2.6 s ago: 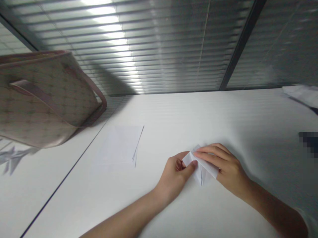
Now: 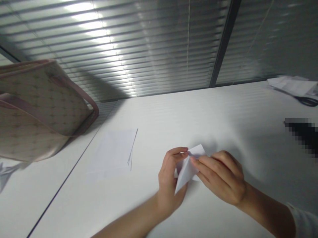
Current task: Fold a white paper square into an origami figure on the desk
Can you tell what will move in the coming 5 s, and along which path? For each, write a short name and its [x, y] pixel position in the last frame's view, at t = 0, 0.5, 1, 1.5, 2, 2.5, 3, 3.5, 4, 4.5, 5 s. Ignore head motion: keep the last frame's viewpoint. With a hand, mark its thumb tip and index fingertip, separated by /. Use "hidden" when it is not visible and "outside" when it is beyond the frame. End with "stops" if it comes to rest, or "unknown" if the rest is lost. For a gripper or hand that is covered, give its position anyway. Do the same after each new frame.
folded white origami paper: [189, 166] [187, 170] [191, 173] [194, 175] [196, 192] [201, 192] [193, 174] [193, 176] [192, 172] [190, 165] [191, 162]
left hand: [188, 169]/[190, 159] [185, 171]/[185, 157] [189, 175]/[195, 160] [193, 159]/[198, 163] [205, 173]/[208, 179] [208, 177]/[214, 184] [193, 160]/[193, 177] [194, 163]/[195, 173] [194, 160]/[197, 160] [192, 163]/[192, 156] [190, 160]/[190, 146]
right hand: [198, 168]/[189, 163] [193, 163]/[188, 158] [192, 160]/[193, 162] [196, 154]/[193, 150] [192, 155]/[192, 159] [192, 148]/[194, 157] [196, 159]/[196, 159] [198, 159]/[197, 164] [200, 162]/[196, 167] [197, 156]/[192, 158] [197, 152]/[194, 145]

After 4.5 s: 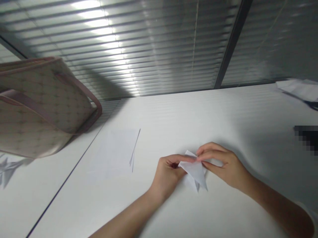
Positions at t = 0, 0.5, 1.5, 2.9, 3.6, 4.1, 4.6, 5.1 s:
folded white origami paper: [194, 170] [195, 167] [195, 164] [196, 150] [192, 156] [192, 159] [201, 162] [206, 170]
left hand: [196, 168]/[196, 161] [195, 165]/[194, 149] [192, 155]/[187, 163] [206, 169]/[194, 165] [190, 158]/[194, 150] [187, 161]/[193, 151] [194, 165]/[200, 151] [196, 163]/[198, 148]
right hand: [202, 161]/[196, 163] [202, 156]/[199, 149] [198, 155]/[196, 161] [194, 154]/[194, 153] [199, 171]/[191, 153] [203, 166]/[197, 161] [208, 158]/[194, 154] [206, 163]/[195, 157]

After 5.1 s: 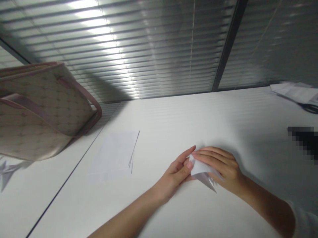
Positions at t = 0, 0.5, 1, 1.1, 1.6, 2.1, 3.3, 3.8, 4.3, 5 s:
folded white origami paper: [203, 171] [200, 169] [203, 163] [202, 163] [194, 156] [195, 157] [196, 158] [195, 158] [195, 164] [195, 166]
left hand: [194, 163]/[196, 149] [196, 166]/[196, 152] [192, 158]/[195, 150] [191, 156]/[195, 149] [187, 153]/[186, 141] [195, 162]/[184, 140] [194, 166]/[184, 139] [187, 159]/[184, 142] [191, 162]/[192, 149] [195, 164]/[186, 144]
right hand: [203, 164]/[193, 157] [201, 159]/[193, 156] [205, 150]/[220, 152] [205, 154]/[212, 160] [194, 164]/[194, 166] [193, 161]/[196, 164] [191, 159]/[190, 157] [201, 161]/[216, 162] [201, 164]/[198, 160] [201, 161]/[188, 159]

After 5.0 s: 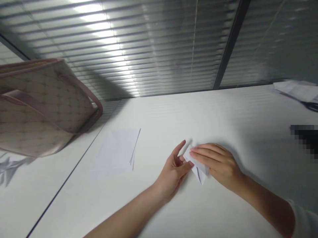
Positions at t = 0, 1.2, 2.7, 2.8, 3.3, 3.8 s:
folded white origami paper: [196, 163] [196, 159] [198, 156] [198, 156] [203, 163] [198, 164]
left hand: [197, 161]/[187, 141] [204, 169]/[185, 143] [201, 164]/[181, 147] [201, 165]/[182, 147] [195, 166]/[192, 146] [191, 153]/[195, 151]
right hand: [202, 159]/[189, 156] [202, 157]/[190, 152] [201, 156]/[194, 148] [201, 156]/[193, 148] [206, 150]/[195, 153] [198, 151]/[200, 153]

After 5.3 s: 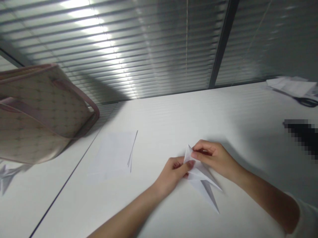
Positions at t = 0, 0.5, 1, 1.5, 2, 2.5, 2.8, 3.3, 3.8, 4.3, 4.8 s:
folded white origami paper: [199, 175] [200, 187] [198, 187] [197, 188] [193, 180] [188, 163] [185, 157] [188, 160] [190, 160] [195, 155] [193, 165]
left hand: [197, 161]/[194, 174] [201, 171]/[196, 186] [201, 173]/[196, 188] [201, 176]/[191, 190] [193, 169]/[191, 178] [190, 158]/[195, 162] [181, 151]/[189, 155] [193, 158]/[189, 169] [197, 160]/[199, 174] [197, 164]/[196, 172] [188, 159]/[185, 160]
right hand: [190, 154]/[191, 157] [191, 155]/[194, 162] [199, 144]/[188, 153] [192, 156]/[190, 160] [194, 162]/[196, 167] [199, 159]/[191, 157] [200, 160]/[186, 158] [192, 152]/[195, 158] [192, 151]/[200, 160] [193, 149]/[197, 156] [192, 164]/[194, 169]

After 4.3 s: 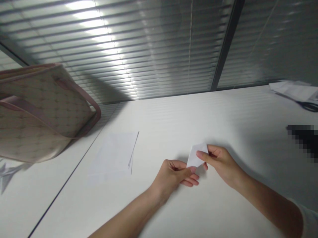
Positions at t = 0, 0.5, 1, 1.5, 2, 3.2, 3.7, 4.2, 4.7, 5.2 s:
folded white origami paper: [197, 158] [195, 168] [192, 166] [195, 177] [195, 173] [193, 176] [193, 176] [192, 182] [197, 170] [195, 161]
left hand: [200, 167]/[198, 176] [191, 162]/[187, 162] [185, 154]/[188, 154] [184, 162]/[188, 161] [195, 170]/[195, 157] [195, 167]/[196, 177] [198, 167]/[195, 174] [199, 166]/[193, 180] [201, 166]/[196, 178] [201, 211]/[206, 173]
right hand: [196, 152]/[199, 159] [194, 167]/[196, 172] [188, 166]/[188, 164] [191, 173]/[190, 166] [193, 161]/[195, 168] [196, 155]/[197, 158] [193, 154]/[196, 158] [190, 160]/[195, 164] [195, 150]/[197, 154] [189, 147]/[192, 149]

